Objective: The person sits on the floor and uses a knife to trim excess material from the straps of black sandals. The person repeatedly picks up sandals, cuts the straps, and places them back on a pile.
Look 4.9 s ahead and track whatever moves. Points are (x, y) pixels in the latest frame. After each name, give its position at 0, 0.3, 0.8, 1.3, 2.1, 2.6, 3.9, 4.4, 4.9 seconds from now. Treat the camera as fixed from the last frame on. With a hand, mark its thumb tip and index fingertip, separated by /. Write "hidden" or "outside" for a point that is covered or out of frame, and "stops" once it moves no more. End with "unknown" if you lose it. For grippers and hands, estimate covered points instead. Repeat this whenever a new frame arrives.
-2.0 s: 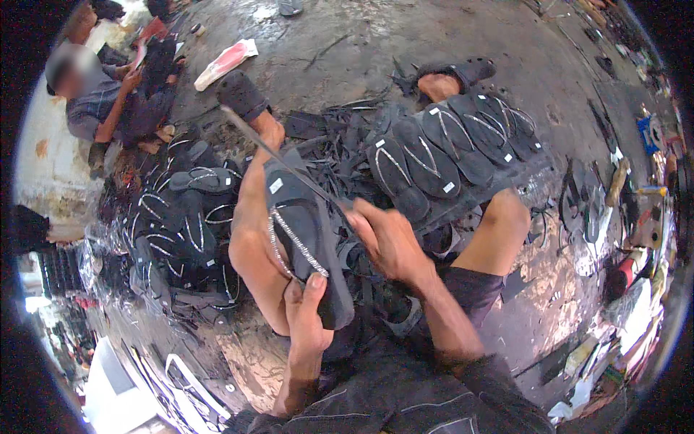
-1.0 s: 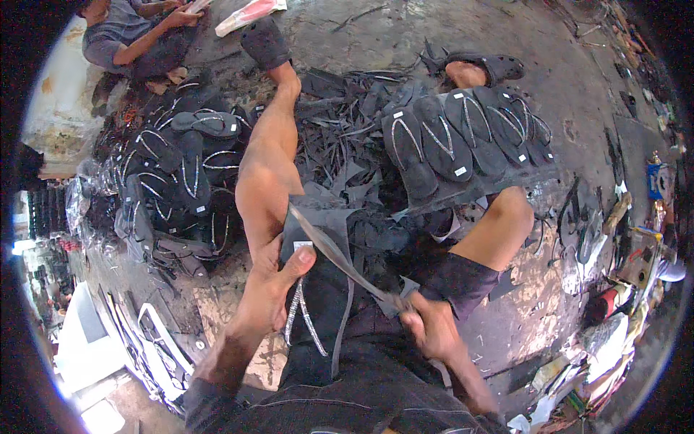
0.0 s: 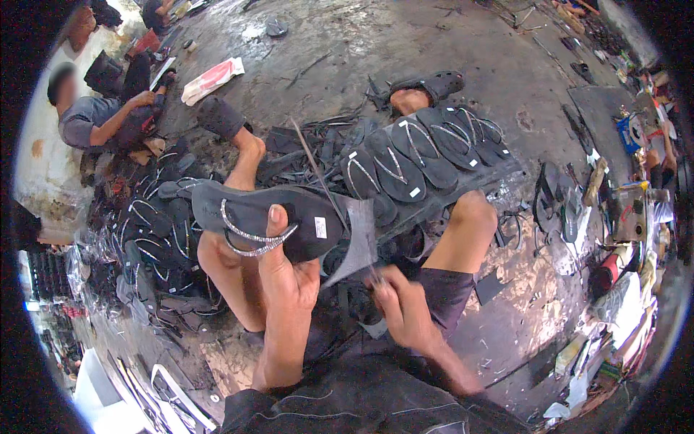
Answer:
long knife: (331, 197) (352, 253) (336, 238) (487, 244) (385, 237) (375, 226) (442, 77) (368, 297) (316, 279)
black sandal with silver straps: (273, 222) (306, 260) (297, 267) hidden hidden hidden hidden hidden hidden
black sandal with silver straps: (365, 182) (365, 182) (365, 182) (355, 179) (336, 171) (341, 173) (372, 198) (282, 331) (296, 326)
black sandal with silver straps: (396, 166) (396, 166) (396, 166) (386, 165) (378, 162) (379, 167) (376, 179) stops
black sandal with silver straps: (425, 153) (425, 153) (425, 153) (417, 150) (413, 151) (412, 154) (406, 165) stops
rubber sheet of black sandals: (428, 165) (428, 165) (428, 165) (422, 162) (407, 166) (410, 170) (431, 160) stops
left hand: (275, 209)/(282, 202) (322, 254)/(312, 235) (315, 286)/(306, 255) (377, 192)/(372, 200) (346, 179)/(347, 183) (348, 184)/(343, 185) (332, 253)/(309, 236) (255, 264)/(265, 256) (282, 285)/(289, 270)
right hand: (381, 287)/(377, 277) (408, 312)/(414, 304) (359, 252)/(362, 251) (476, 257)/(477, 244) (379, 249)/(388, 255) (374, 237)/(380, 241) (374, 153)/(374, 156) (382, 300)/(376, 289) (365, 323)/(375, 312)

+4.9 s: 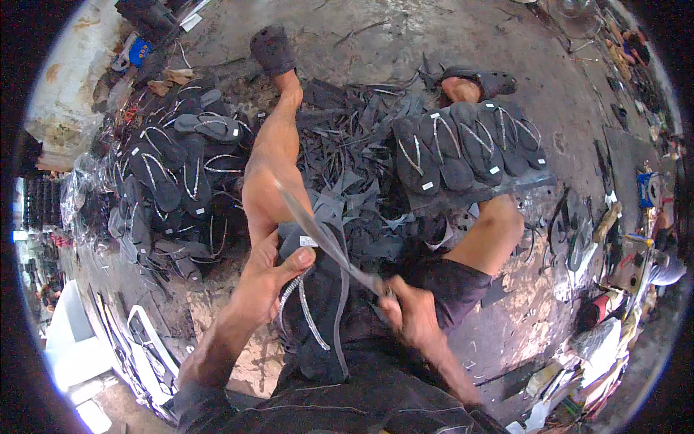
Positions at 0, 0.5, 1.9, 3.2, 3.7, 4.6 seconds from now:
long knife: (334, 247) (326, 132) (334, 193) (356, 274) (299, 212) (393, 200)
black sandal with silver straps: (317, 298) (312, 254) (311, 212) (322, 296) (316, 279) (341, 190)
left hand: (308, 250)/(312, 234) (276, 192)/(288, 177) (337, 250)/(325, 229) (296, 223)/(318, 220) (326, 243)/(322, 216) (351, 193)/(358, 181)
right hand: (378, 303)/(389, 293) (376, 177)/(363, 181) (373, 269)/(376, 263) (399, 326)/(397, 316) (372, 252)/(382, 244) (416, 281)/(426, 273)

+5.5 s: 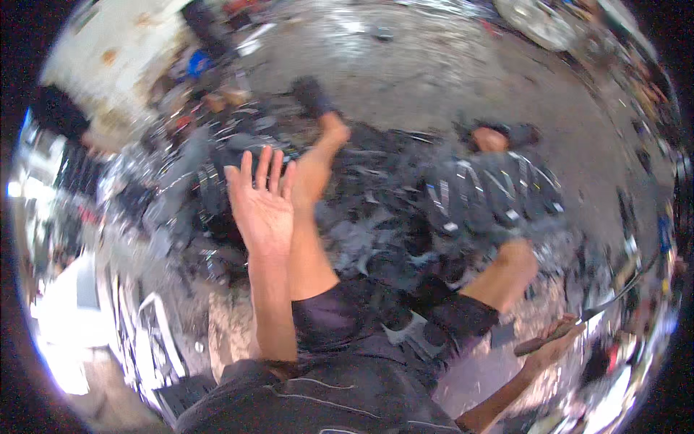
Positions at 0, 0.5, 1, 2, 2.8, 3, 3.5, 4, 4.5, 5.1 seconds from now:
long knife: (596, 309) (556, 316) (411, 276) (386, 218) (380, 203) (360, 169) (379, 206) (356, 190) (338, 179) (425, 143)
black sandal with silver straps: (442, 204) (425, 179) (370, 197) (367, 191) (370, 202) (368, 208) (370, 206) (372, 205) (352, 215) (325, 252)
black sandal with silver straps: (473, 195) (462, 181) (399, 187) (398, 183) (401, 198) (401, 200) (403, 202) (404, 204) (405, 227) (405, 227)
rubber sheet of black sandals: (493, 195) (480, 195) (426, 187) (427, 181) (431, 193) (431, 196) stops
left hand: (248, 172)/(266, 153) (430, 198)/(407, 194) (377, 205)/(369, 217) (369, 202)/(367, 220) (368, 216)/(371, 225) (357, 208)/(364, 215) (373, 204)/(373, 212) (375, 207)/(374, 210) (350, 210)/(352, 211) (325, 278)/(314, 249)
right hand: (577, 319)/(564, 309) (541, 324)/(536, 319) (415, 307)/(423, 312) (395, 258)/(412, 262) (395, 253)/(405, 258) (399, 256)/(408, 263) (401, 268)/(417, 273) (419, 278)/(417, 267) (373, 247)/(378, 242) (373, 203)/(369, 208)

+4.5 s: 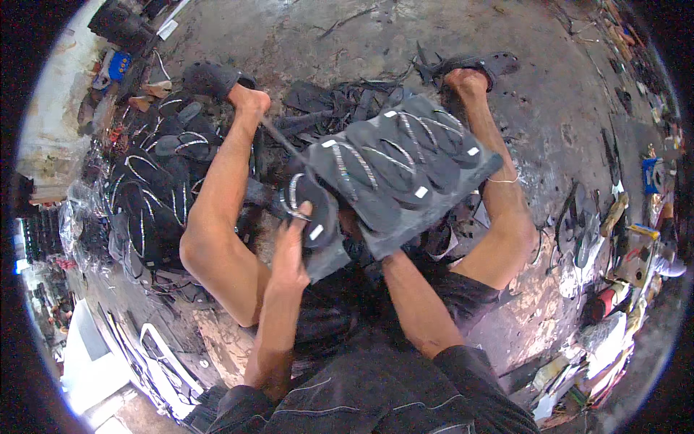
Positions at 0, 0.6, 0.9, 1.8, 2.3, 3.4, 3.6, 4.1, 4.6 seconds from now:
long knife: (291, 150) (395, 118) (478, 120) (362, 312) (292, 245) (390, 284) (382, 252) (388, 257) (321, 236)
black sandal with silver straps: (310, 215) (285, 283) (343, 344) (318, 340) (311, 334) (300, 229) (307, 226) (310, 242) (301, 233)
left hand: (307, 204)/(311, 199) (295, 317)/(273, 278) (322, 279)/(315, 268) (270, 267)/(298, 257) (291, 279)/(299, 249) (326, 250)/(324, 210) (341, 259)/(331, 216) (346, 303)/(318, 232) (300, 266)/(311, 257)
right hand: (345, 219)/(350, 212) (332, 217)/(327, 216) (373, 250)/(369, 238) (397, 360)/(399, 346) (375, 301)/(387, 282) (415, 338)/(417, 324) (423, 318)/(431, 303) (397, 274)/(398, 264) (369, 294)/(384, 284)

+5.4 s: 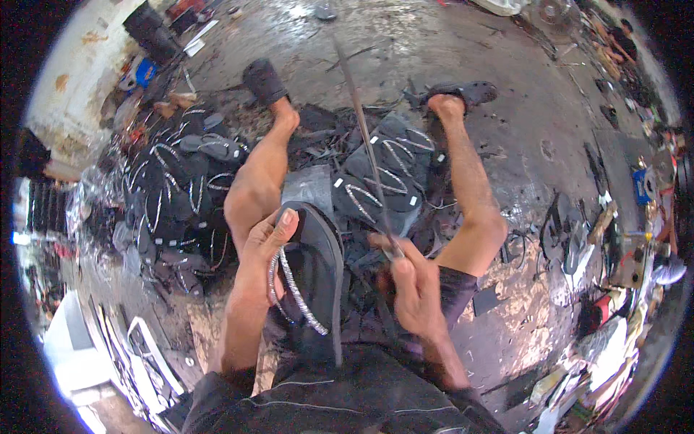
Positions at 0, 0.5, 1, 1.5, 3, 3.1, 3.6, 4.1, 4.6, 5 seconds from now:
long knife: (369, 152) (337, 268) (261, 227) (382, 129) (324, 228) (341, 237) (478, 191) (538, 256) (519, 236) (407, 240)
black sandal with silver straps: (311, 271) (311, 280) (306, 282) (293, 185) (316, 240) (319, 245) (233, 195) hidden hidden hidden
black sandal with silver straps: (367, 202) (367, 202) (367, 202) (367, 202) (367, 202) (367, 202) (367, 202) (352, 202) (343, 187) (328, 195)
left hand: (294, 212)/(308, 215) (306, 245)/(317, 245) (311, 253)/(315, 248) (290, 184)/(303, 166) (328, 263)/(323, 245) (330, 266)/(326, 248) (245, 204)/(234, 184) (375, 214)/(356, 225) (368, 197)/(346, 212) (336, 186)/(339, 203)
right hand: (382, 265)/(376, 248) (376, 317)/(382, 307) (326, 234)/(340, 215) (386, 236)/(379, 224) (369, 276)/(374, 278) (366, 266)/(369, 269) (445, 229)/(432, 223) (507, 267)/(498, 267) (487, 258)/(481, 259) (415, 291)/(419, 290)

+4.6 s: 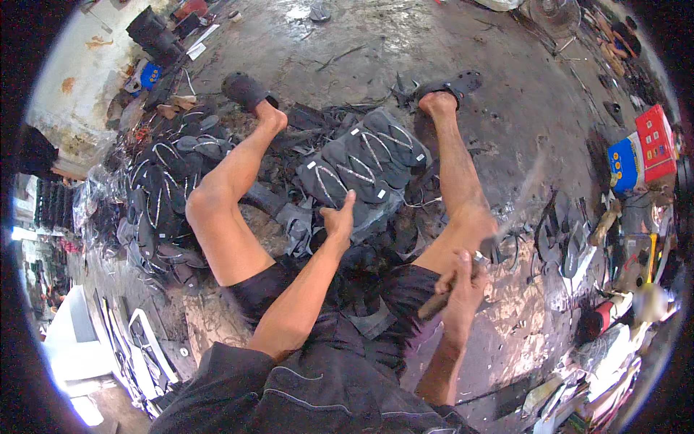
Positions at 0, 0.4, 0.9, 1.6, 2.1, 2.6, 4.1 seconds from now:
long knife: (499, 233) (380, 237) (353, 215) (351, 188) (345, 201) (363, 232) (320, 172)
black sandal with silver straps: (327, 184) (308, 192) (321, 200) (310, 187) (317, 196) (319, 200) (264, 231)
rubber sheet of black sandals: (363, 168) (357, 166) (352, 171) (342, 155) (349, 160) (346, 161) (359, 145)
left hand: (350, 194)/(330, 210) (314, 182)/(320, 200) (321, 194)/(324, 216) (310, 181)/(320, 194) (318, 189)/(324, 204) (321, 194)/(327, 208) (264, 252)/(264, 234)
right hand: (462, 256)/(457, 257) (384, 288)/(391, 288) (362, 243)/(382, 260) (362, 253)/(373, 258) (359, 235)/(377, 251) (358, 235)/(370, 242) (315, 201)/(313, 221)

